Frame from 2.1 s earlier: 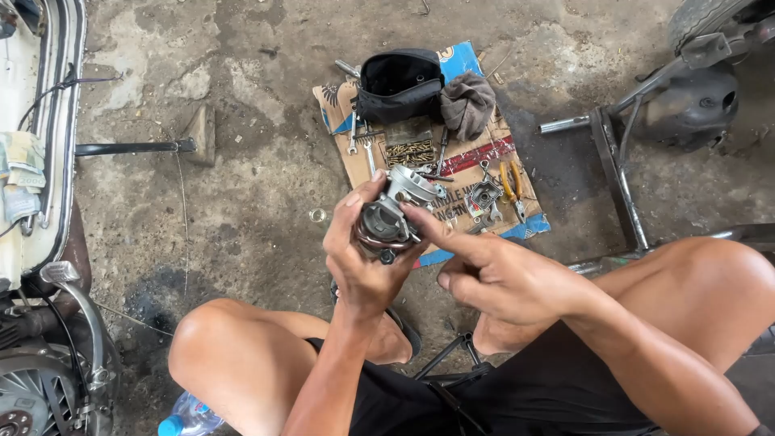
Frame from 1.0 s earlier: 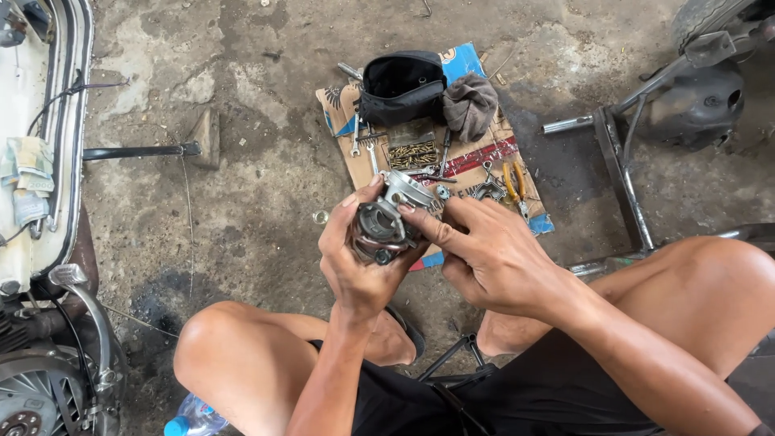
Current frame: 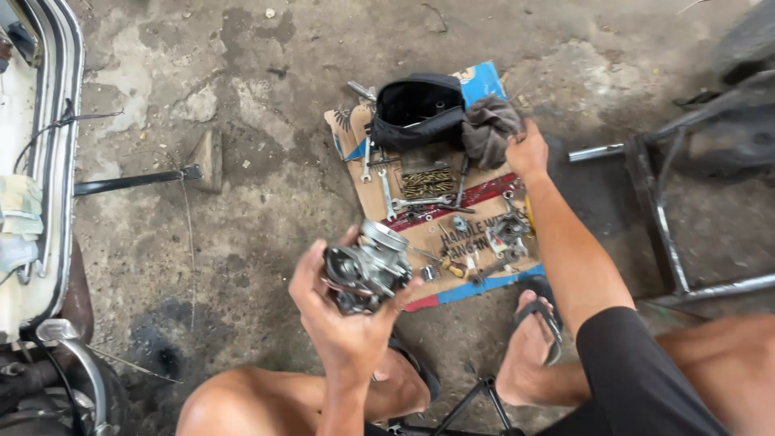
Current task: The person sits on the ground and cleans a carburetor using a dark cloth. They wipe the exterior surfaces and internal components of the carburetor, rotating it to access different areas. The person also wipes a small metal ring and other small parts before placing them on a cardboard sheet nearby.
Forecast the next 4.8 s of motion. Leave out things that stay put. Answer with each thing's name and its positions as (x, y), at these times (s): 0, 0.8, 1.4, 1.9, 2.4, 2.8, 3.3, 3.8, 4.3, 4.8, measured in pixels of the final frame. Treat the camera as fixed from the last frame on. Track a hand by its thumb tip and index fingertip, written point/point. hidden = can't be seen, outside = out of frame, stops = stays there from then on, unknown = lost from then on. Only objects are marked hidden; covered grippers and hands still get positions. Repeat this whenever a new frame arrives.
silver metal carburetor: (367, 268) (377, 258) (376, 260) (381, 278) (377, 284) (390, 282) (401, 284) (406, 285) (411, 288) (405, 287)
dark grey-brown cloth: (490, 131) (539, 129) (445, 316) (448, 279) (466, 351) (457, 298) (494, 335) (488, 349) (490, 357) (486, 356)
black-headed screw with spring: hidden (409, 272) hidden hidden (410, 298) (418, 299) (428, 299) (438, 300) (447, 305) (443, 304)
left hand: (420, 288)/(322, 247) (432, 290)/(329, 229) (421, 290)/(329, 234) (433, 315)/(338, 244) (424, 323)/(326, 246) (432, 326)/(348, 245) (444, 326)/(360, 251) (437, 325)/(351, 258) (427, 329)/(357, 270) (417, 328)/(351, 271)
right hand: (513, 136)/(526, 118) (556, 106)/(548, 133) (455, 269)/(422, 256) (460, 272)/(423, 264) (502, 282)/(494, 261) (469, 290)/(440, 282) (529, 258)/(521, 273) (450, 315)/(446, 290) (465, 322)/(459, 287) (453, 315)/(452, 302)

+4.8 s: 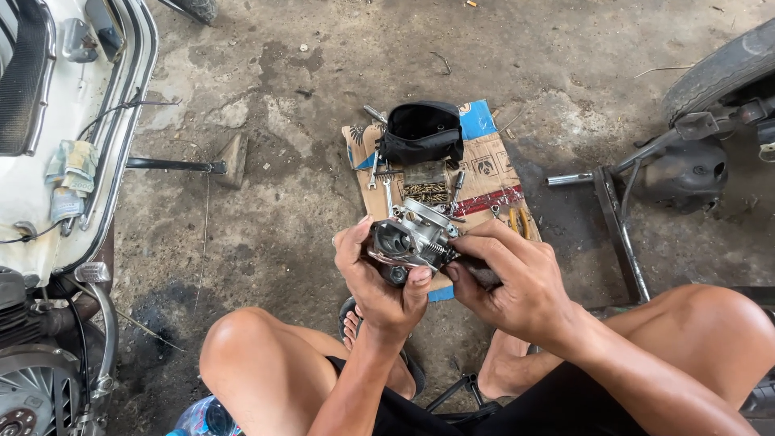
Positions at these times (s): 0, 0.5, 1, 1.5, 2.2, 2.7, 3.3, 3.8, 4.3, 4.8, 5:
silver metal carburetor: (412, 241) (413, 239) (418, 240) (413, 240) (416, 234) (412, 233) (418, 235) (422, 255) (420, 252) (422, 258) (427, 263)
dark grey-brown cloth: (480, 272) (482, 268) (489, 266) (477, 272) (487, 261) (476, 265) (486, 266) (479, 266) (478, 264) (487, 268) (496, 274)
black-headed screw with spring: (444, 252) (444, 250) (450, 252) (445, 250) (447, 243) (445, 244) (450, 246) (458, 254) (452, 253) (452, 259) (457, 265)
left hand: (422, 273)/(365, 228) (421, 273)/(366, 225) (441, 276)/(371, 230) (438, 277)/(369, 232) (429, 263)/(374, 219) (425, 261)/(370, 218) (431, 263)/(375, 219) (466, 297)/(411, 271) (455, 297)/(403, 260) (469, 305)/(398, 278) (471, 310)/(401, 284)
right hand: (453, 261)/(452, 250) (457, 261)/(457, 237) (463, 254)/(458, 238) (463, 247)/(455, 231) (462, 252)/(456, 235) (449, 256)/(453, 237) (454, 259)/(459, 238) (449, 275)/(460, 252) (447, 262)/(457, 249) (453, 267)/(456, 249) (462, 279)/(463, 263)

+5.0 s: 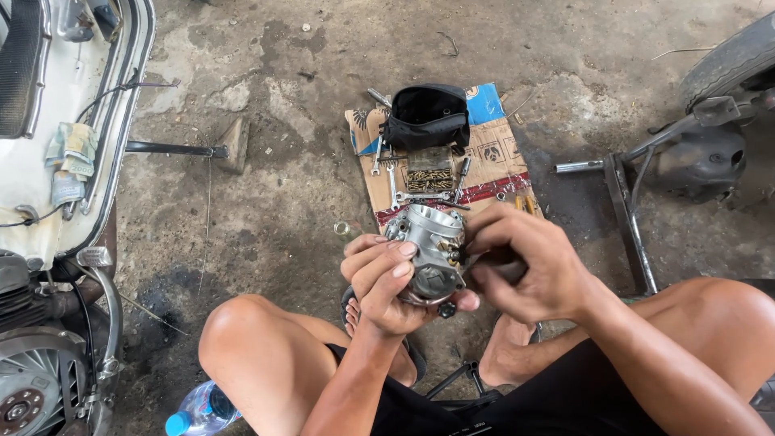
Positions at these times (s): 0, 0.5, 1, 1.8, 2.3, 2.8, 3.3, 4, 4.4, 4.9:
silver metal carburetor: (429, 253) (431, 255) (428, 254) (420, 242) (419, 241) (418, 240) (413, 237) (415, 227) stops
dark grey-brown cloth: (500, 265) (500, 261) (496, 262) (482, 265) (492, 264) (482, 270) (484, 269) (491, 258) (481, 259) (488, 261)
black-headed screw with spring: (460, 256) (463, 255) (457, 254) (450, 251) (455, 250) (449, 248) (447, 250) (447, 238) stops
left hand: (473, 302)/(401, 275) (477, 308)/(401, 281) (473, 308)/(398, 278) (452, 289)/(380, 247) (444, 289)/(371, 240) (440, 279)/(373, 233) (420, 274)/(365, 227) (419, 255)/(367, 215) (420, 254)/(369, 215) (428, 254)/(371, 216)
right hand: (465, 270)/(466, 253) (469, 267)/(468, 247) (466, 261)/(458, 247) (456, 263)/(467, 250) (458, 263)/(460, 243) (454, 264)/(459, 247) (451, 262)/(460, 240) (469, 242)/(459, 234) (453, 255)/(464, 231) (462, 252)/(459, 239)

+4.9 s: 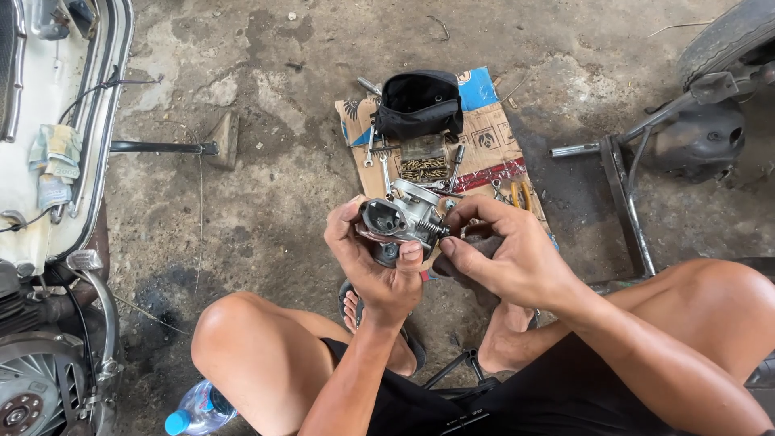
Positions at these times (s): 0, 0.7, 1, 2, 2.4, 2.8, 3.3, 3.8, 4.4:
right hand: (450, 244)/(448, 230) (440, 242)/(442, 225) (449, 229)/(446, 223) (452, 232)/(451, 229) (453, 235)/(452, 229) (444, 251)/(459, 223) (449, 244)/(459, 230) (444, 250)/(452, 236) (445, 250)/(453, 231)

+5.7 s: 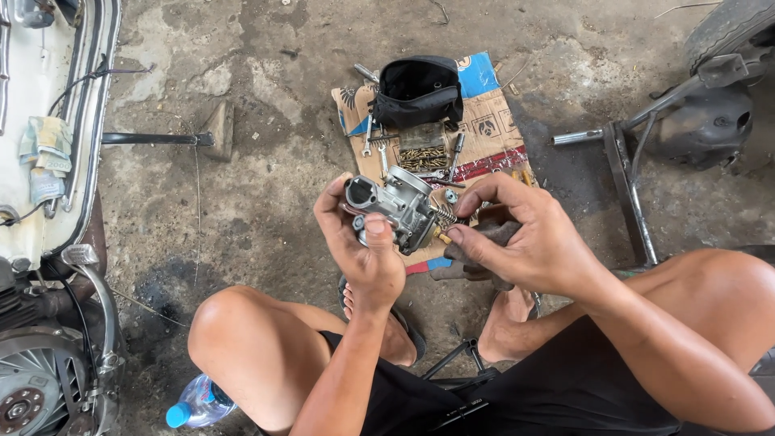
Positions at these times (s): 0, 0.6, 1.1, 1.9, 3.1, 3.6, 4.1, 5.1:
silver metal carburetor: (394, 210) (331, 197) (303, 200) (368, 204) (398, 212) (403, 216) (404, 220) (392, 222)
dark grey-brown cloth: (487, 239) (486, 225) (470, 239) (474, 173) (426, 198) (430, 206) (468, 203) (437, 230)
black-headed screw with spring: (451, 218) (460, 165) (424, 203) hidden hidden hidden hidden hidden
left hand: (375, 221)/(343, 183) (293, 205)/(284, 174) (254, 201)/(257, 178) (327, 188)/(336, 167) (387, 200)/(377, 176) (391, 197)/(383, 177) (383, 200)/(380, 178) (411, 232)/(371, 190)
right hand: (454, 230)/(464, 212) (460, 178)/(471, 166) (428, 206)/(428, 203) (477, 149)/(495, 140) (432, 216)/(421, 203) (444, 231)/(434, 226) (487, 191)/(466, 191) (454, 236)/(430, 214)

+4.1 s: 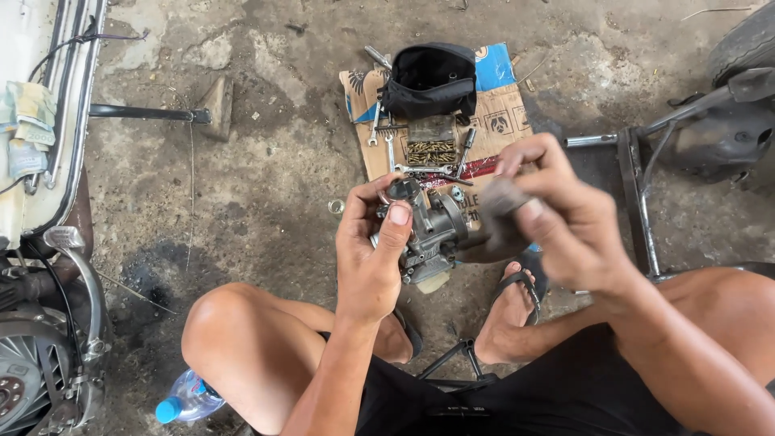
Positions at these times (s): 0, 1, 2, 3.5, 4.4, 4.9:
silver metal carburetor: (424, 230) (414, 235) (436, 259) (468, 277) (447, 246) (440, 247)
dark grey-brown cloth: (499, 220) (457, 242) (512, 254) (575, 230) (530, 228) (518, 258)
left hand: (403, 209)/(399, 182) (435, 248)/(391, 197) (459, 300)/(407, 226) (484, 337)/(445, 263) (496, 283)/(423, 230) (486, 287)/(409, 252)
right hand: (523, 211)/(497, 207) (475, 250)/(452, 226) (498, 249)/(492, 230) (591, 190)/(588, 177) (536, 201)/(530, 188) (523, 252)/(528, 232)

